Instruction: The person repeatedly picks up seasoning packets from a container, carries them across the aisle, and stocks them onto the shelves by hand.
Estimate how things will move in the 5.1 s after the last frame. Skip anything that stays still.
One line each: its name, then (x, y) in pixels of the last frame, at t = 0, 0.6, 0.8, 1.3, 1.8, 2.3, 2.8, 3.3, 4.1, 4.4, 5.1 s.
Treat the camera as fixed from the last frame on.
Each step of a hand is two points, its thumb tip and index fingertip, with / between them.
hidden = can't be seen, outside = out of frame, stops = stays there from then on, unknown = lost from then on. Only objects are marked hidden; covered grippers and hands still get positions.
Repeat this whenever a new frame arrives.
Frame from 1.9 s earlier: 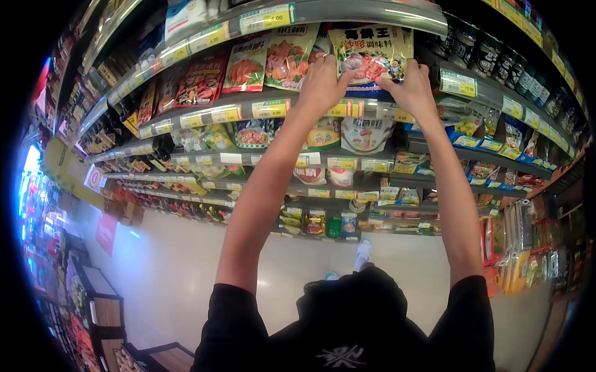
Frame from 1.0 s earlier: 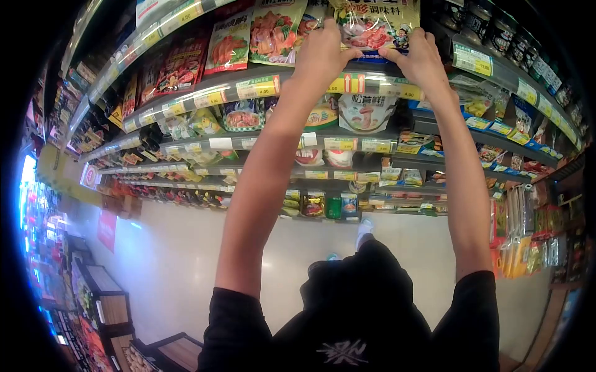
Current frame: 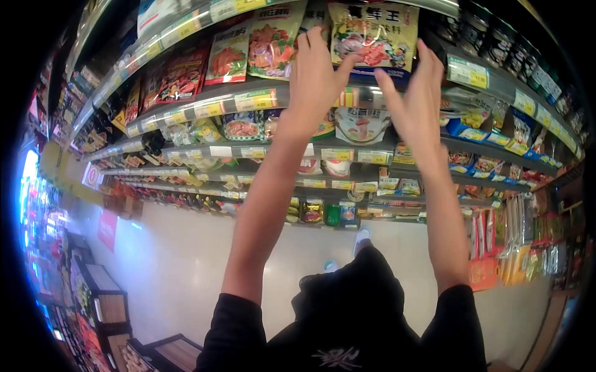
left hand: (356, 57)/(321, 31) (330, 299)/(328, 287) (353, 301)/(353, 284) (374, 301)/(367, 300) (383, 352)/(375, 353) outside outside outside outside outside outside
right hand: (384, 73)/(423, 43) (356, 236)/(342, 220) (351, 242)/(334, 233) (368, 273)/(351, 274) (385, 337)/(373, 336) outside outside outside outside outside outside

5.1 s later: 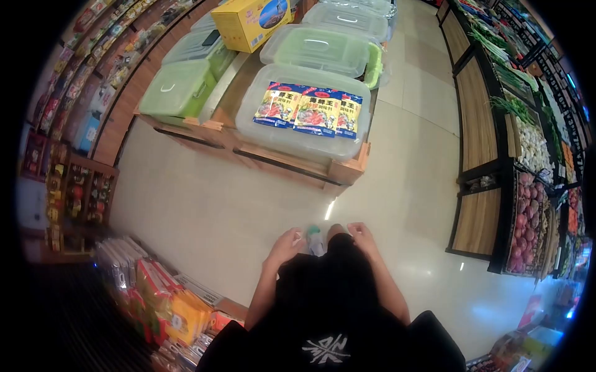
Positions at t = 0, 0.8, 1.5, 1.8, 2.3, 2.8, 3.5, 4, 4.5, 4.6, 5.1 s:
yellow and blue seasoning packet: (318, 112) (318, 112) (327, 128) (326, 150) (294, 216) (281, 266) (318, 357) outside outside outside outside
left hand: (304, 240)/(300, 230) (303, 137)/(296, 131) (296, 137)/(298, 142) (299, 145)/(307, 156) (270, 208)/(281, 208) (263, 251)/(275, 249) (318, 355)/(321, 352) outside outside outside outside
right hand: (349, 226)/(351, 226) (327, 134)/(338, 130) (331, 136)/(329, 137) (331, 165)/(332, 155) (278, 227)/(289, 223) (269, 261)/(281, 258) (301, 362)/(315, 360) outside outside outside outside

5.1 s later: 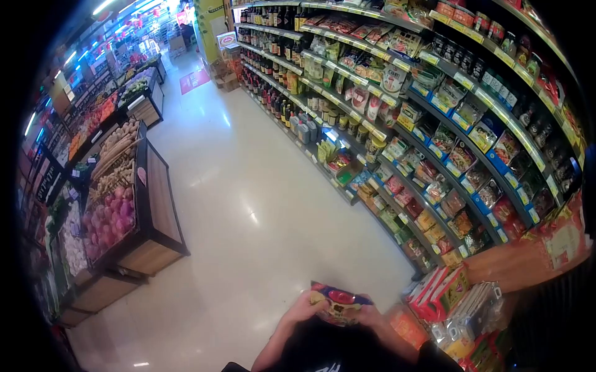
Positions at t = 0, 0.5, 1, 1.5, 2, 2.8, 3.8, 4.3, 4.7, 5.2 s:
yellow and blue seasoning packet: (339, 304) (345, 248) (370, 171) (378, 140) (382, 56) (400, 39) (392, 37) stops
left hand: (326, 303)/(326, 304) (334, 241)/(335, 245) (360, 170)/(360, 173) (366, 145)/(368, 145) (371, 60)/(375, 60) (391, 42)/(393, 31) (385, 42)/(385, 32) (386, 42)/(385, 32) (348, 132)/(346, 131) (350, 161)/(350, 156)
right hand: (341, 309)/(338, 301) (350, 249)/(348, 241) (371, 168)/(371, 166) (381, 130)/(383, 129) (379, 65)/(387, 62) (395, 45)/(408, 45) (395, 46)/(406, 44) (383, 63)/(388, 61) (367, 127)/(368, 128) (358, 151)/(353, 148)

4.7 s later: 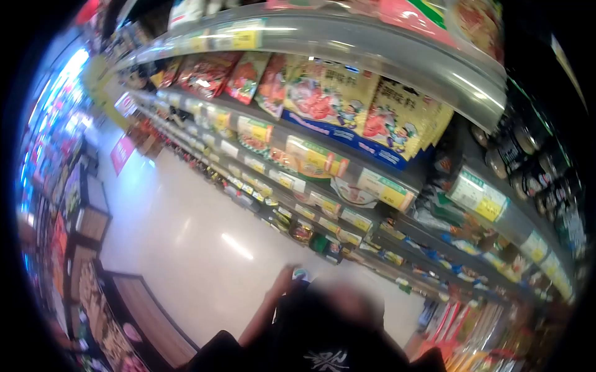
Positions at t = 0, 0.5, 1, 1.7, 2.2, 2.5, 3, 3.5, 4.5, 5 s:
left hand: (304, 275)/(299, 265) (322, 320)/(319, 307) (312, 343)/(308, 335) outside outside outside outside outside outside unknown
right hand: (331, 292)/(333, 285) (329, 328)/(321, 324) (323, 357)/(314, 358) outside outside outside outside outside outside unknown

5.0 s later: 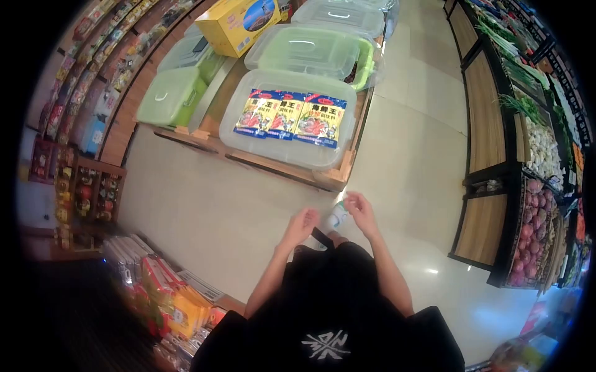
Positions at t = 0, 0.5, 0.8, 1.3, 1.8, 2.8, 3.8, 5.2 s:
yellow and blue seasoning packet: (321, 120) (322, 119) (323, 122) (341, 142) (345, 169) (324, 249) (366, 358) outside
left hand: (318, 218)/(316, 212) (325, 137)/(317, 120) (326, 135)/(319, 125) (319, 143)/(317, 135) (322, 157)/(328, 152) (322, 237)/(330, 238) (367, 358)/(364, 351) outside
right hand: (345, 204)/(347, 195) (339, 134)/(345, 124) (336, 124)/(339, 125) (355, 138)/(352, 133) (346, 168)/(349, 157) (317, 258)/(329, 252) outside/(374, 371) outside

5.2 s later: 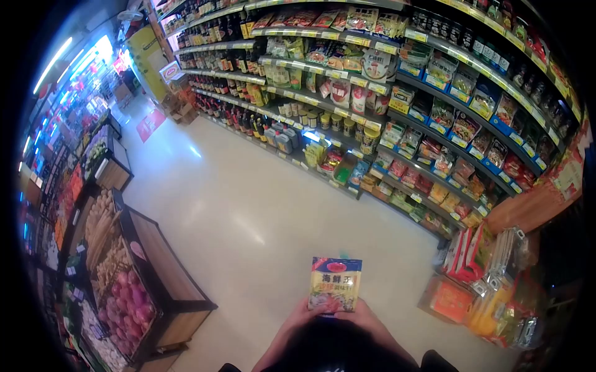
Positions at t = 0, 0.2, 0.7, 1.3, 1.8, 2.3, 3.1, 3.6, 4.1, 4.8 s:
yellow and blue seasoning packet: (334, 286) (336, 252) (358, 202) (360, 129) (364, 51) (380, 21) (387, 24) stops
left hand: (328, 308)/(329, 300) (329, 280)/(325, 267) (349, 205)/(350, 196) (356, 134)/(358, 128) (356, 57)/(356, 47) (379, 26)/(371, 18) (378, 31)/(382, 18) (376, 29)/(382, 22) stops
right hand: (336, 316)/(336, 297) (341, 284)/(343, 265) (364, 213)/(365, 208) (369, 140)/(372, 140) (366, 62)/(368, 61) (389, 29)/(398, 17) (391, 36)/(392, 22) (391, 33)/(391, 24) stops

